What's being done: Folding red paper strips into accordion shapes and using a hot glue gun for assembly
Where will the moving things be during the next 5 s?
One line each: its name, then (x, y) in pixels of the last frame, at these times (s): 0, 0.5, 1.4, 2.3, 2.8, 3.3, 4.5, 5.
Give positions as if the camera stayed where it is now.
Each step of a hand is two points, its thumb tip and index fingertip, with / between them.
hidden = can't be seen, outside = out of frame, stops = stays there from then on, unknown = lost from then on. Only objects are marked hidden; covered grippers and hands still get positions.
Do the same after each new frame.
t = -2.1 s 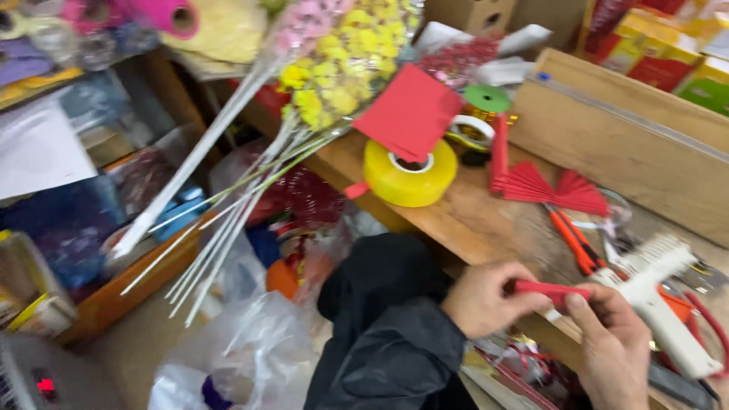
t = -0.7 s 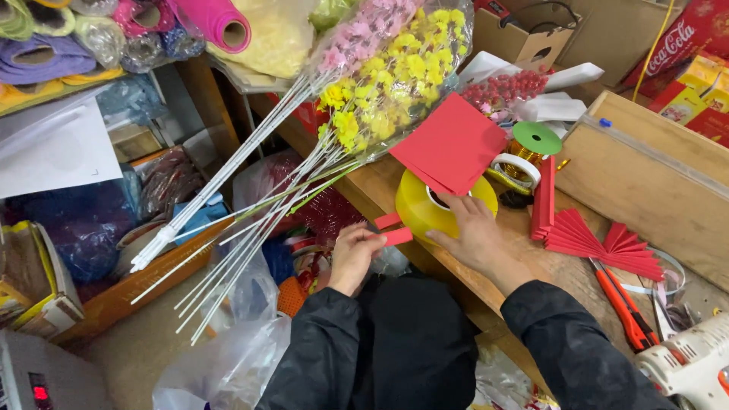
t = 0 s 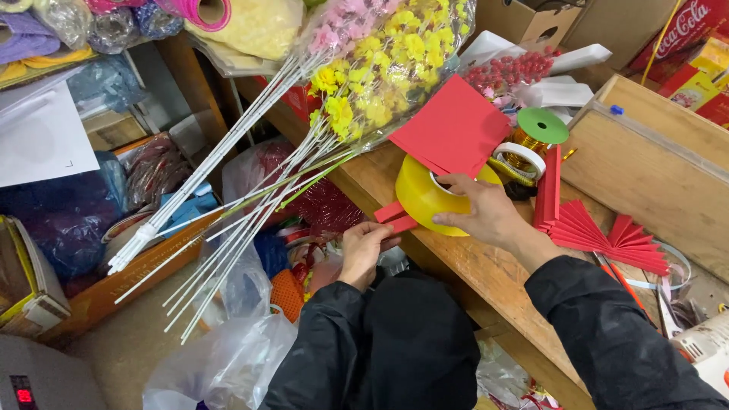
small folded red paper strip: (388, 212) (386, 213) outside hidden hidden hidden hidden hidden
pleated red paper fan: (607, 240) (607, 240) (607, 240) (607, 240) (586, 228) (587, 221) (585, 303) (555, 273)
white hot glue gun: (706, 348) (706, 348) (706, 348) (706, 348) (706, 348) (706, 348) (695, 354) (728, 365)
left hand: (393, 226)/(391, 231) (381, 209)/(378, 217) outside (545, 277)/(544, 266) (533, 294)/(534, 293) (536, 299)/(536, 298) (571, 323)/(560, 293) (548, 298)/(538, 288)
right hand: (434, 218)/(440, 181) (430, 231)/(436, 190) (497, 281)/(487, 262) (607, 301)/(609, 285) (586, 244)/(599, 215) (594, 241)/(601, 212) outside outside

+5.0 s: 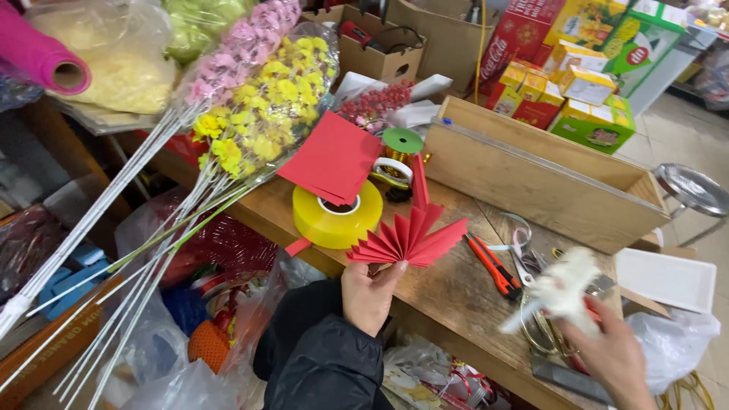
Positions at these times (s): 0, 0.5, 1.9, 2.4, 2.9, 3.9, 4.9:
pleated red paper fan: (407, 243) (418, 247) (432, 257) stops
white hot glue gun: (563, 289) (574, 355) (537, 342) (539, 342) (548, 341) (564, 335) (568, 315)
left hand: (406, 263)/(400, 258) (419, 269)/(408, 260) (427, 277)/(419, 262) (427, 277)/(420, 262) (429, 277)/(421, 261) (432, 281)/(423, 261) (427, 278)/(421, 267)
right hand: (562, 326)/(583, 299) outside/(526, 359) (503, 376)/(494, 362) (504, 375)/(499, 359) (511, 376)/(504, 361) (526, 365)/(526, 350) (540, 357)/(584, 312)

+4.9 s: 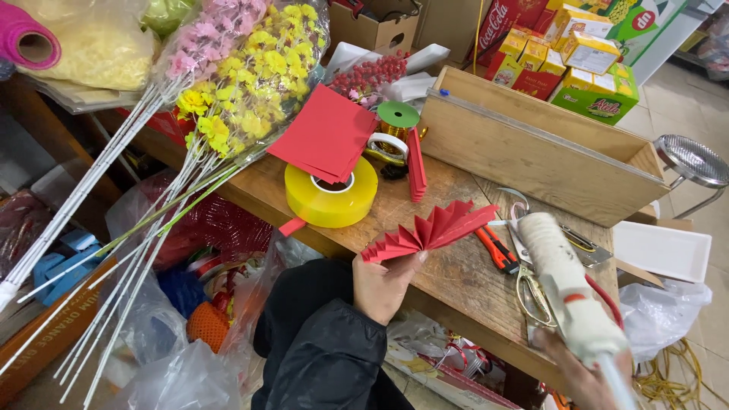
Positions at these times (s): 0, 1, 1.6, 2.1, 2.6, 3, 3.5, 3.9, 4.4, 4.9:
pleated red paper fan: (428, 232) (458, 230) (472, 241) (480, 258) (477, 269) (478, 280) (480, 269) (472, 267) (476, 276) (481, 278)
white hot glue gun: (569, 290) (549, 252) stops
left hand: (425, 256)/(418, 245) (440, 266)/(439, 240) (455, 282)/(459, 261) (445, 288)/(457, 269) (451, 309)/(466, 294) (451, 323)/(470, 315) (471, 308)/(466, 277) (459, 282)/(455, 263) (463, 285)/(461, 270) (452, 283)/(455, 265)
right hand: (538, 332)/(583, 286) (506, 272)/(490, 260) (504, 268)/(498, 268) (533, 314)/(510, 211) (520, 291)/(497, 211) (519, 294)/(476, 213) (495, 274)/(483, 216) (479, 276)/(485, 248) (474, 290)/(489, 265) (483, 300)/(497, 263)

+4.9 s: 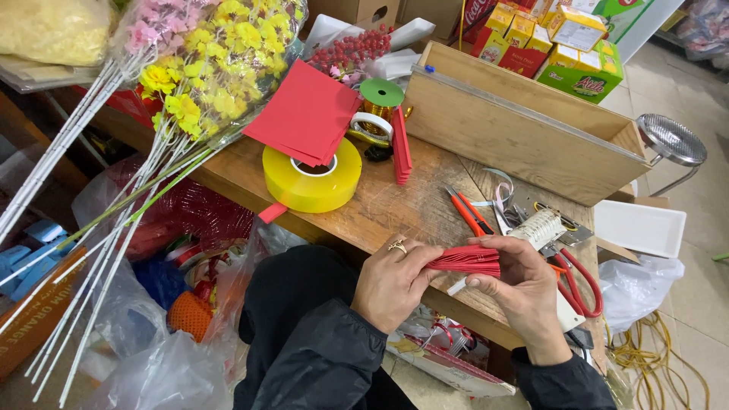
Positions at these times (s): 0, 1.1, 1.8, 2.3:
pleated red paper fan: (467, 261) (463, 281) (337, 221) (235, 199)
left hand: (437, 267)/(440, 248) (445, 291)/(445, 261) (331, 238)/(321, 225) (236, 206)/(234, 208)
right hand: (469, 283)/(483, 245) (465, 300)/(476, 281) (367, 246)/(368, 197) (300, 209)/(303, 166)

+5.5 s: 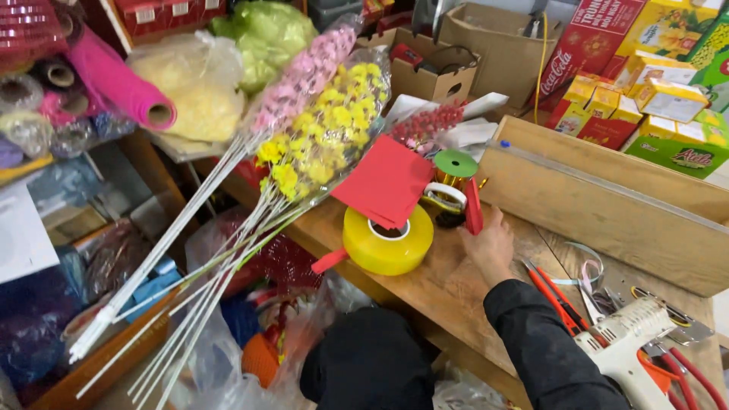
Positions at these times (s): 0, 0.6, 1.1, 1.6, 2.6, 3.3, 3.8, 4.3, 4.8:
long accordion-folded red paper: (473, 207) (497, 323) outside outside outside outside outside outside outside
right hand: (461, 230)/(495, 211) (508, 363)/(484, 335) outside outside outside outside outside outside outside

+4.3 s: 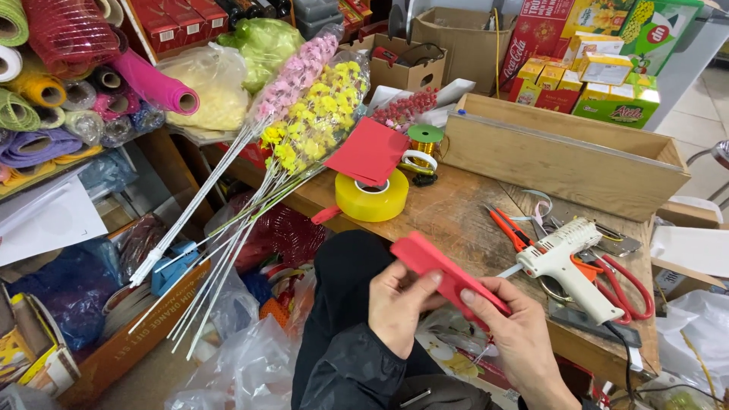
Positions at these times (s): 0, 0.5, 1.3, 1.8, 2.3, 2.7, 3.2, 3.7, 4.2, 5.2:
long accordion-folded red paper: (450, 281) (452, 290) (451, 297) (474, 343) (472, 354) (468, 352) (460, 331) (460, 337) (454, 334) (459, 315)
left hand: (438, 273)/(438, 262) (437, 295)/(435, 281) (433, 298)/(437, 288) (443, 342)/(453, 330) (461, 361)/(464, 355) (455, 363)/(460, 348) (456, 341)/(448, 313) (443, 327)/(436, 334) (431, 326)/(426, 330) (408, 327)/(416, 285)
right hand: (465, 295)/(463, 286) (476, 293)/(475, 289) (475, 304)/(464, 291) (513, 346)/(497, 336) (484, 350)/(464, 336) (479, 342)/(463, 335) (474, 331)/(463, 319) (481, 334)/(467, 335) (502, 331)/(491, 326) (513, 313)/(499, 307)

